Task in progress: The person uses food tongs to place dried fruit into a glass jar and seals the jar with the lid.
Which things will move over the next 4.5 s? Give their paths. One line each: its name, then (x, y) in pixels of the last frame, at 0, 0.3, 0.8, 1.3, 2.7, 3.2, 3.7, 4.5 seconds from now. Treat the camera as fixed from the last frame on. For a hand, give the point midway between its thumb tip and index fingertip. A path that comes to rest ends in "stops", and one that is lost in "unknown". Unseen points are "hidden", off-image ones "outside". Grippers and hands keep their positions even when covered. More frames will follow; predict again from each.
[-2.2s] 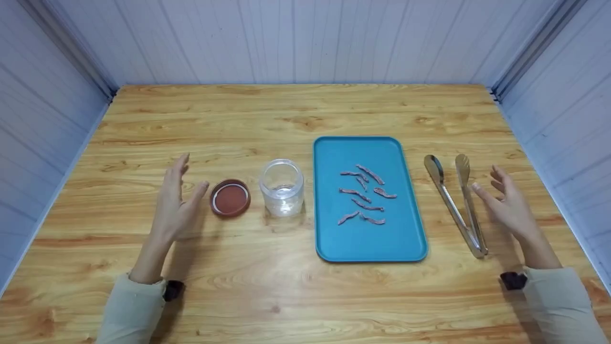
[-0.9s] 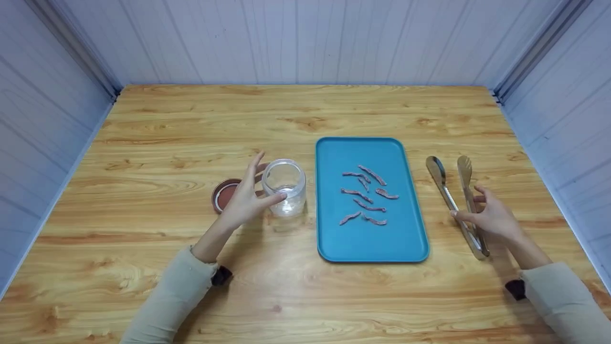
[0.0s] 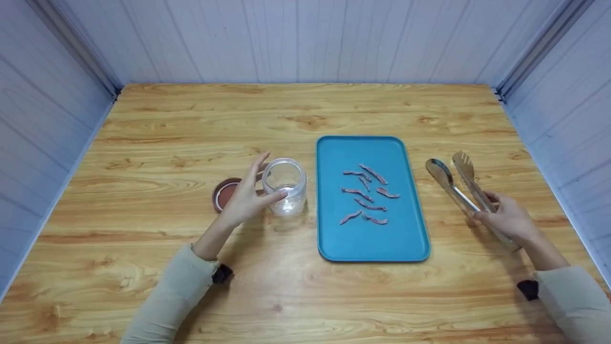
metal food tongs: (472, 200) (474, 190) (472, 176) (456, 176) (413, 187) (412, 188) (411, 190) (412, 178)
long dried fruit strip: (373, 174) (373, 174) (373, 174) (373, 174) (373, 174) (373, 174) (369, 172) (364, 159)
right hand: (473, 200) (481, 197) (483, 190) (469, 189) (429, 197) (427, 199) (427, 200) (429, 190)

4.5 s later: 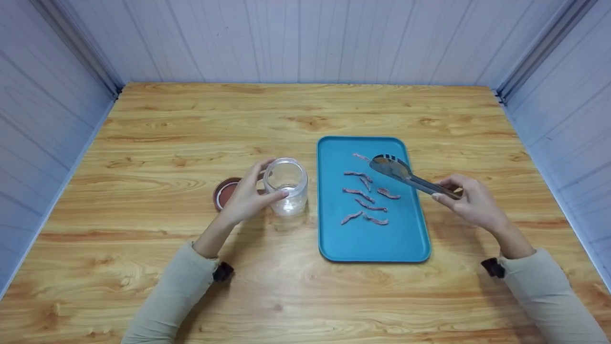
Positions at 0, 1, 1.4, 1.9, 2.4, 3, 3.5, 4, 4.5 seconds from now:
metal food tongs: (413, 179) (377, 170) (354, 171) (340, 173) (355, 163) (387, 160) (403, 163) (412, 174) (409, 181)
long dried fruit strip: (366, 159) (323, 158) (301, 162) (289, 167) hidden hidden hidden hidden hidden
right hand: (430, 191) (398, 179) (376, 179) (363, 179) (377, 172) (406, 169) (421, 175) (429, 183) (422, 190)

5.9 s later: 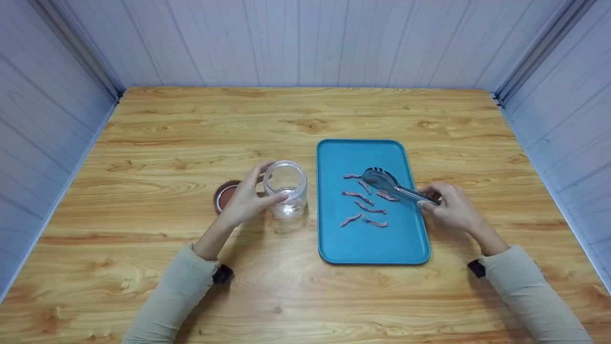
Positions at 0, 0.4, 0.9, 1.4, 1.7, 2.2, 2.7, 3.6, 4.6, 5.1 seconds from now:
metal food tongs: (401, 189) (401, 190) (407, 182) (411, 172) (405, 170) (386, 171) (358, 176) (364, 171) (402, 175) (406, 189)
thin dried fruit strip: (356, 177) (356, 177) (360, 167) (360, 159) (352, 156) (330, 161) (302, 170) hidden hidden hidden
right hand: (416, 197) (416, 197) (423, 191) (430, 183) (425, 180) (406, 181) (378, 185) (383, 180) (420, 185) (421, 198)

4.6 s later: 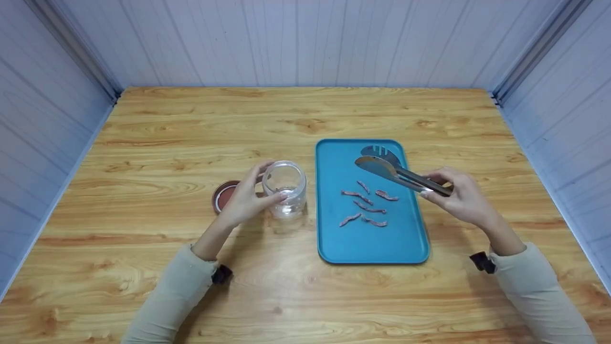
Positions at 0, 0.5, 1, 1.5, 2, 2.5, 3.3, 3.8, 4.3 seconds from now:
metal food tongs: (401, 174) (405, 189) (399, 193) (396, 194) (395, 195) (395, 196) (399, 181) (385, 177) (366, 175)
short dried fruit strip: (363, 187) (363, 187) (363, 187) hidden hidden hidden (368, 175) (352, 171) (332, 171)
right hand: (419, 185) (421, 197) (416, 202) (412, 203) (411, 206) (411, 206) (415, 191) (403, 187) (384, 185)

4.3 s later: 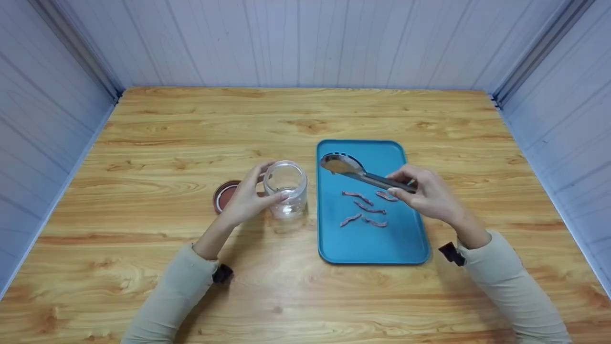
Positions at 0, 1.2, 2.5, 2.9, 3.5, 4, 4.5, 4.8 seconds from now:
metal food tongs: (367, 176) (324, 180) (381, 170) (400, 174) (421, 189) (429, 201) (427, 203) (425, 205)
short dried fruit strip: (333, 171) (291, 177) hidden hidden hidden hidden hidden hidden
right hand: (384, 186) (344, 188) (399, 181) (418, 186) (438, 196) (446, 207) (444, 209) (442, 211)

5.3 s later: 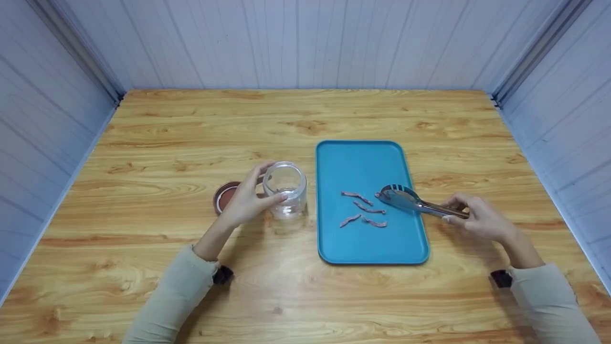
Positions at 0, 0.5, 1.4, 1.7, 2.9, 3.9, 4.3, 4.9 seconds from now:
metal food tongs: (423, 205) (422, 204) (405, 193) (398, 188) (355, 171) (334, 173) (352, 168) (384, 168)
thick dried fruit strip: (383, 197) (382, 196) (363, 186) (354, 179) (306, 168) (288, 174) hidden hidden
right hand: (439, 213) (439, 212) (424, 200) (417, 194) (377, 176) (355, 178) (373, 174) (403, 177)

